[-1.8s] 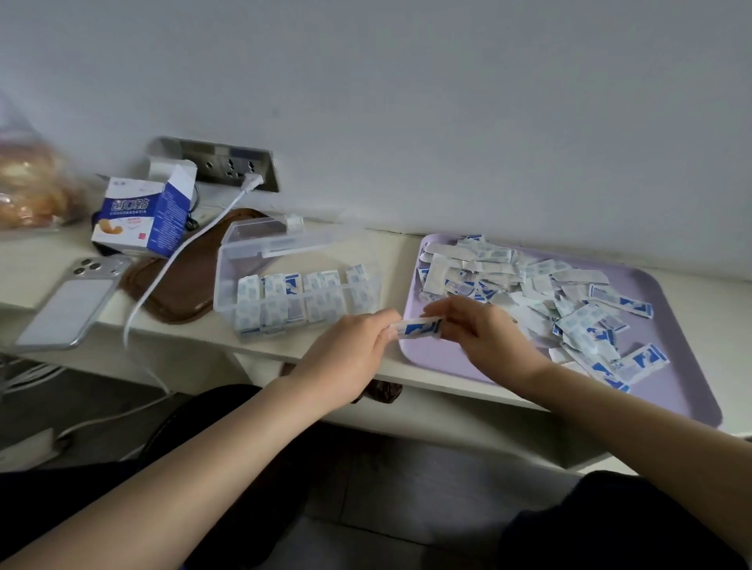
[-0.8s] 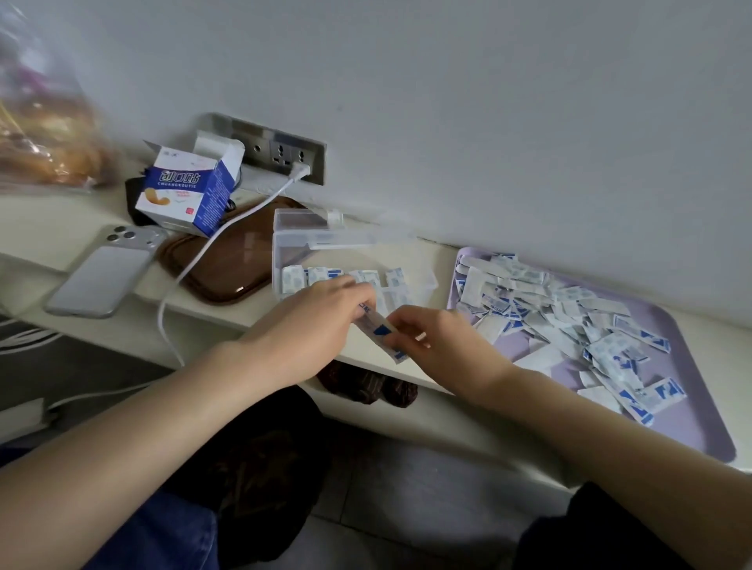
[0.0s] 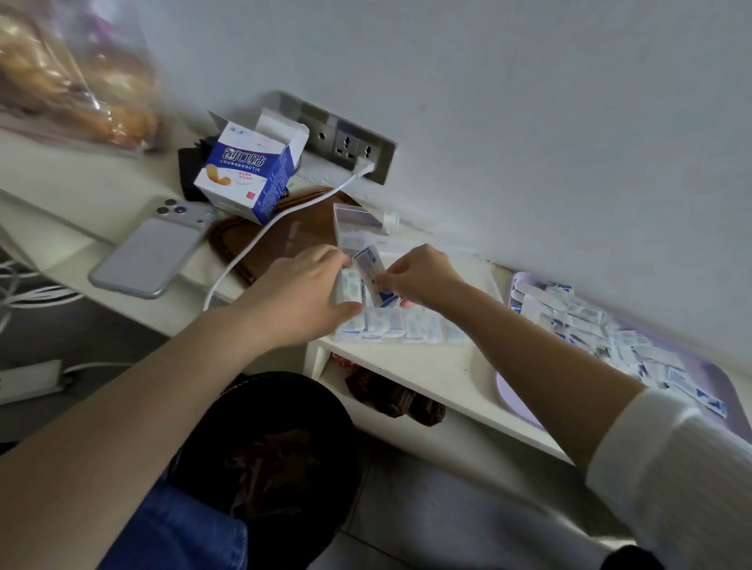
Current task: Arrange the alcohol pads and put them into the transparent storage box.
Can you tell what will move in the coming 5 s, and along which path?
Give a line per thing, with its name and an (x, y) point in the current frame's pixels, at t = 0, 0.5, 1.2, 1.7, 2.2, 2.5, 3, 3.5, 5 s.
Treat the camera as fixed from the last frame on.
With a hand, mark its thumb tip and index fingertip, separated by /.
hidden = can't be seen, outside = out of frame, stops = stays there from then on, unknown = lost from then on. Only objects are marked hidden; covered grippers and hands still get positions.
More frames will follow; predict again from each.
small stack of blue-and-white wrapped pads: (375, 276) (356, 283) (353, 299) stops
left hand: (365, 299)/(355, 254) (368, 296)/(361, 247) (366, 301)/(355, 251) (366, 301)/(353, 249) (368, 300)/(356, 254) (375, 301)/(382, 288) (480, 399)/(495, 394) (572, 397)/(548, 377) (583, 335)/(574, 341)
right hand: (379, 279)/(381, 287) (359, 275)/(376, 289) (395, 271)/(400, 291) (375, 276)/(384, 287) (396, 264)/(394, 279) (450, 286)/(441, 268) (574, 371)/(599, 341) (570, 380)/(582, 340) (618, 334)/(614, 345)

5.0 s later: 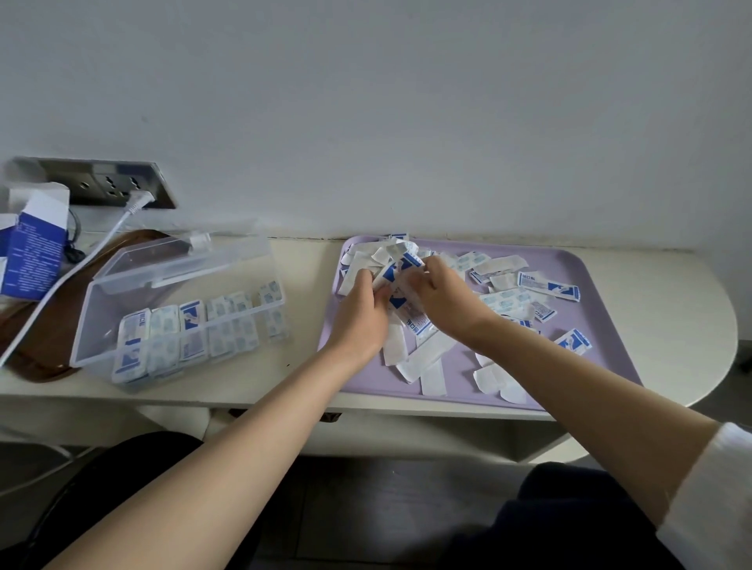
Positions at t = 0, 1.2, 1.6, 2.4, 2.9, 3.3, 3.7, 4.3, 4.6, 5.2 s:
small stack of blue-and-white wrapped pads: (396, 271) (381, 276) (388, 319) (388, 327) (389, 336) (379, 335) (386, 335) (374, 346) (373, 353) (369, 361)
left hand: (382, 283)/(379, 292) (390, 288)/(367, 269) (374, 315)/(370, 311) (368, 332)/(364, 331) (364, 339)/(369, 334) (365, 339)/(368, 328) (367, 340)/(360, 325) (358, 346)/(351, 349) (352, 356)/(358, 342) (348, 375)/(345, 377)
right hand: (410, 270)/(412, 282) (406, 286)/(419, 302) (398, 331)/(396, 301) (402, 318)/(395, 304) (429, 304)/(417, 308) (391, 314)/(402, 338) (411, 328)/(389, 305) (403, 344)/(378, 320) (404, 359)/(365, 320) (387, 362)/(360, 333)

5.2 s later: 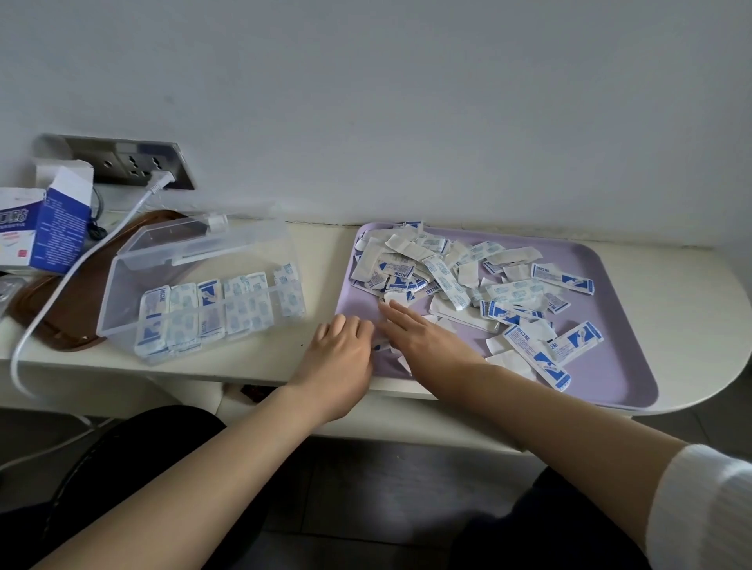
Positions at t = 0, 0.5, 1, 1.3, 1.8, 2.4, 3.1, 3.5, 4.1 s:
small stack of blue-and-white wrapped pads: (381, 344) (367, 315) (349, 312) (347, 320) (317, 315) (257, 362) (166, 265) (201, 292) (209, 295)
left hand: (360, 357)/(357, 359) (357, 318)/(350, 330) (322, 314)/(316, 317) (323, 320)/(329, 322) (292, 314)/(305, 318) (237, 330)/(251, 335) (118, 308)/(104, 280) (126, 314)/(107, 287) (125, 306)/(102, 279)
right hand: (398, 345)/(373, 317) (384, 312)/(386, 311) (376, 310)/(370, 300) (369, 310)/(348, 303) (345, 320)/(325, 311) (272, 358)/(263, 355) (193, 266)/(177, 272) (218, 298)/(230, 288) (224, 295)/(238, 293)

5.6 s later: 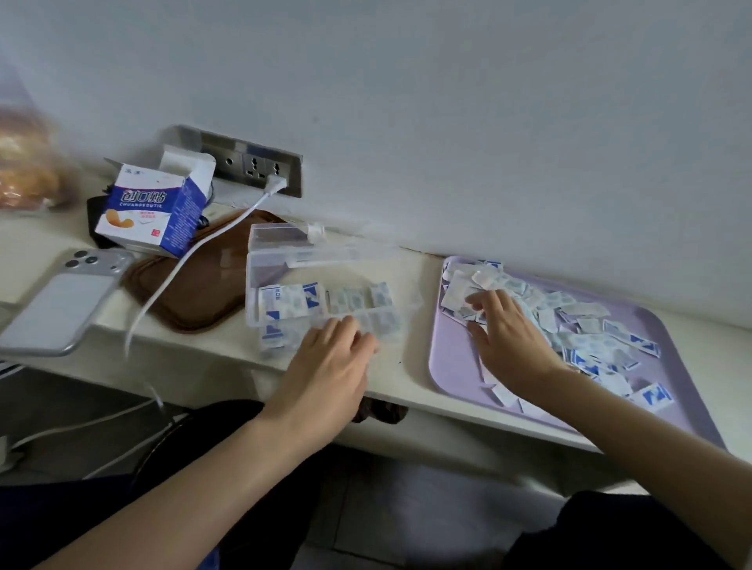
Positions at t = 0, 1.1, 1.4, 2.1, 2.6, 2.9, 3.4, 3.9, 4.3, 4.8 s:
small stack of blue-and-white wrapped pads: hidden hidden (582, 357) (553, 362) (527, 335) (520, 329) (515, 332) (499, 318) (499, 351) (491, 367)
left hand: (353, 377)/(366, 360) (493, 370)/(498, 348) (491, 369)/(496, 352) (486, 370)/(496, 351) (540, 340)/(522, 335) (525, 331)/(517, 329) (489, 325)/(492, 328) (497, 308)/(507, 316) (483, 328)/(483, 330) (466, 357)/(473, 348)
right hand: (470, 321)/(467, 299) (552, 372)/(555, 325) (580, 371)/(575, 332) (559, 380)/(562, 356) (540, 337)/(537, 332) (560, 343)/(533, 324) (553, 318)/(526, 302) (538, 346)/(509, 296) (519, 333)/(510, 290) (530, 320)/(515, 309)

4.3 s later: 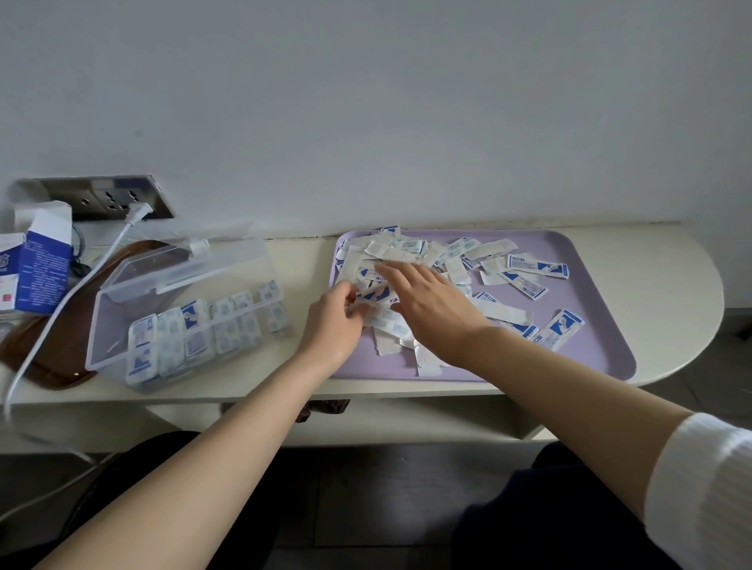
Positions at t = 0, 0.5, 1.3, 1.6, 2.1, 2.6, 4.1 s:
small stack of blue-and-white wrapped pads: (383, 320) (383, 337) (373, 338) (371, 337) (370, 341) (337, 324) (164, 314)
left hand: (363, 301)/(361, 303) (355, 334)/(361, 323) (355, 348)/(356, 329) (346, 350)/(354, 334) (348, 346)/(350, 333) (322, 326)/(331, 336) (137, 311)/(132, 321)
right hand: (394, 297)/(375, 256) (401, 281)/(387, 274) (399, 337)/(375, 311) (398, 344)/(368, 322) (398, 333)/(364, 311) (362, 318)/(364, 317) (175, 303)/(192, 314)

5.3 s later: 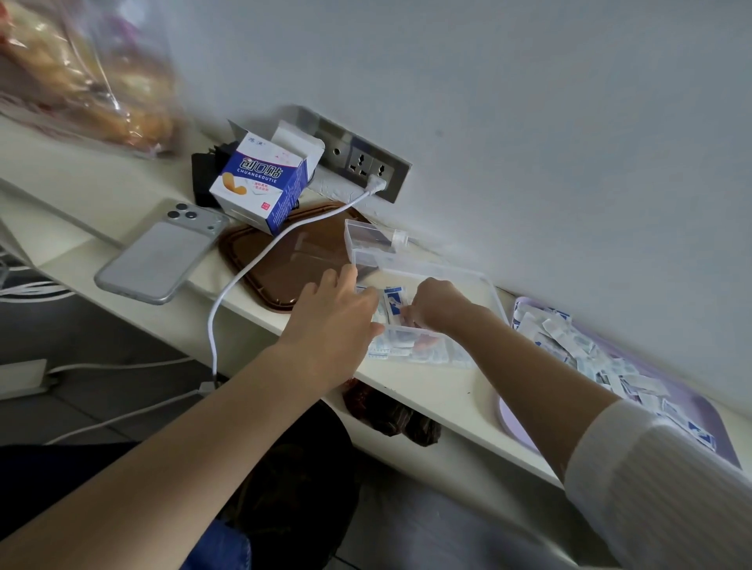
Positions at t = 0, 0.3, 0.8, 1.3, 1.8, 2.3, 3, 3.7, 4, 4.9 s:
pale patterned wrapped pads: hidden hidden hidden hidden hidden hidden hidden (598, 415) (592, 403) (661, 385)
left hand: (387, 312)/(376, 290) (389, 311)/(382, 289) (385, 309)/(382, 293) (385, 314)/(390, 278) (415, 361)/(440, 347) (524, 418)/(511, 402) (561, 413)/(572, 403) (561, 399)/(576, 385) (574, 410)/(559, 378) (573, 413)/(556, 380)
right hand: (403, 307)/(416, 310) (399, 303)/(414, 311) (397, 299)/(409, 302) (407, 282)/(424, 285) (536, 372)/(529, 356) (588, 399)/(603, 369) (567, 395)/(593, 369) (617, 406)/(619, 404) (586, 418)/(604, 404) (676, 408)/(675, 405)

